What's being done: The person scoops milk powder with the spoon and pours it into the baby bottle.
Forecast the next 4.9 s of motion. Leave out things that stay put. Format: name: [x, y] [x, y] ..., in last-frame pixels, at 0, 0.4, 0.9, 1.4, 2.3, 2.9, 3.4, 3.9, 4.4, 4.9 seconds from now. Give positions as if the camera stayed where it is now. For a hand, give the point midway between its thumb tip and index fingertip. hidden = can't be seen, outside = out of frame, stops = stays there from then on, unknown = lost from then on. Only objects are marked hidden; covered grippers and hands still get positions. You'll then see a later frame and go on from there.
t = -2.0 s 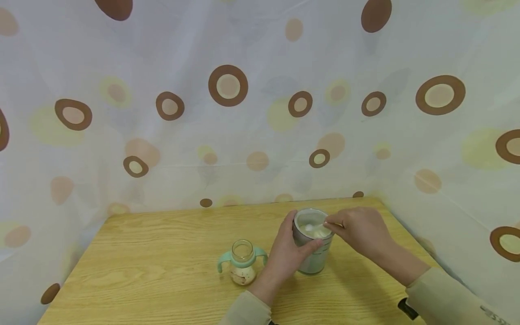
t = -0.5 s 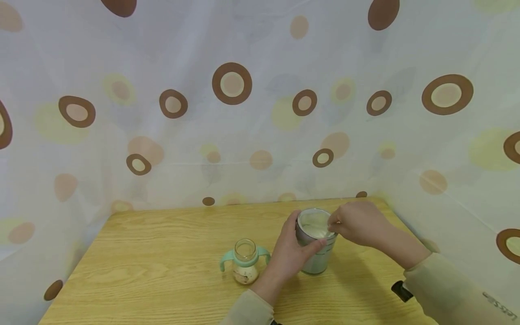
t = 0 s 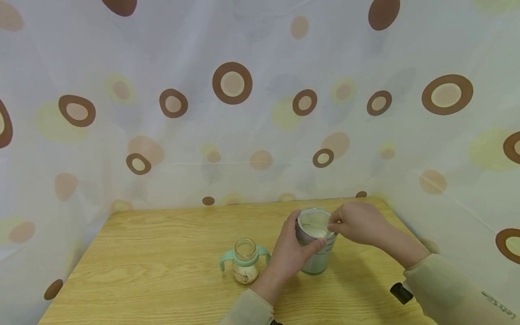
left hand: [317, 220] [318, 220] [318, 220] [318, 220] [319, 221] [319, 221] [315, 219] [310, 217] [306, 215] [295, 214]
right hand: [332, 227] [332, 227] [333, 225] [338, 218] [346, 218] stops

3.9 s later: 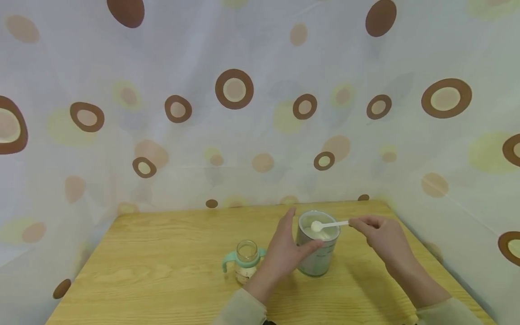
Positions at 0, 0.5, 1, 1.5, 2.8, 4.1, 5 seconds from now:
white plastic measuring spoon: [331, 225] [332, 223] [331, 222] [330, 221] [320, 218] [290, 223] [277, 227]
left hand: [311, 219] [307, 216] [295, 216] [279, 217] [257, 232] [253, 245] [254, 249]
right hand: [352, 218] [352, 219] [351, 218] [349, 217] [340, 216] [312, 219] [300, 222]

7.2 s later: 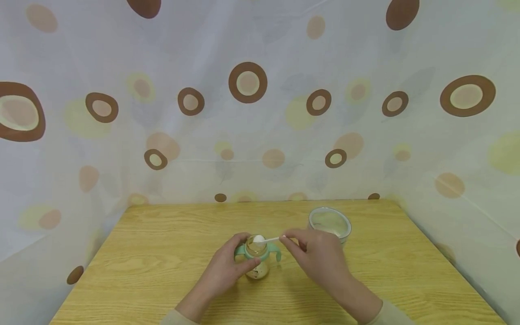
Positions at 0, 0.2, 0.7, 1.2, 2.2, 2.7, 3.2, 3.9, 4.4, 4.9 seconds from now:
white plastic measuring spoon: [271, 239] [271, 243] [270, 244] [270, 245] [276, 235] [281, 230] [292, 225] [317, 219] [331, 217] [342, 217]
left hand: [264, 244] [265, 244] [265, 244] [265, 244] [264, 243] [262, 240] [265, 229] [284, 222] [303, 221] [318, 222]
right hand: [286, 237] [285, 241] [285, 244] [285, 243] [296, 231] [302, 226] [317, 222] [342, 215] [356, 214] [365, 214]

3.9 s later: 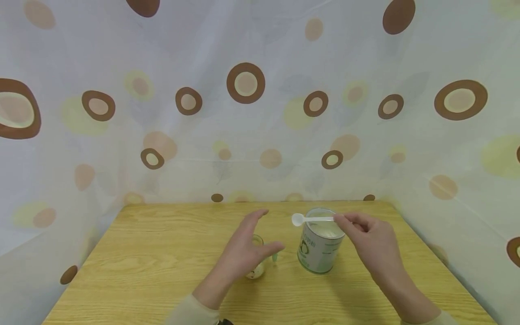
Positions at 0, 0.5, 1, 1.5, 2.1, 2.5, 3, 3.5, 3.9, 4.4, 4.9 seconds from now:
white plastic measuring spoon: [314, 219] [327, 217] [338, 217] [343, 220] [341, 222] [339, 223] [334, 224] [332, 224] [331, 226] [333, 227] [334, 229]
left hand: [281, 222] [300, 221] [315, 223] [320, 221] stops
right hand: [338, 215] [351, 215] [361, 214] [362, 217] [357, 220] [352, 221] [348, 221] [345, 222] [343, 224] stops

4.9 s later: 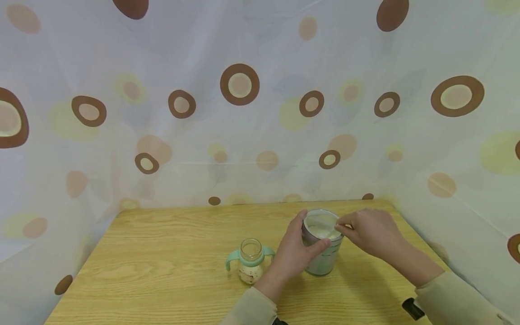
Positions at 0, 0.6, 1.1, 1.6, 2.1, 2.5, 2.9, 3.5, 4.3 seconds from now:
right hand: [339, 227] [337, 228] [336, 228] [338, 225] [345, 220] [350, 219] [353, 221] stops

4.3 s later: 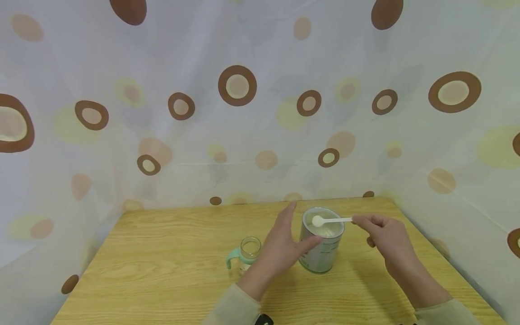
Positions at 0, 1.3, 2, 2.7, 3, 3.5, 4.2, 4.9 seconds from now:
white plastic measuring spoon: [333, 220] [330, 217] [319, 217] [305, 218] [298, 220] [289, 223] [282, 226] [275, 231]
left hand: [311, 215] [280, 221] [263, 230] [258, 237] [258, 239] [257, 240] [258, 243] [258, 245]
right hand: [352, 218] [351, 215] [341, 216] [328, 216] [322, 217] [312, 219] [304, 221] [297, 226]

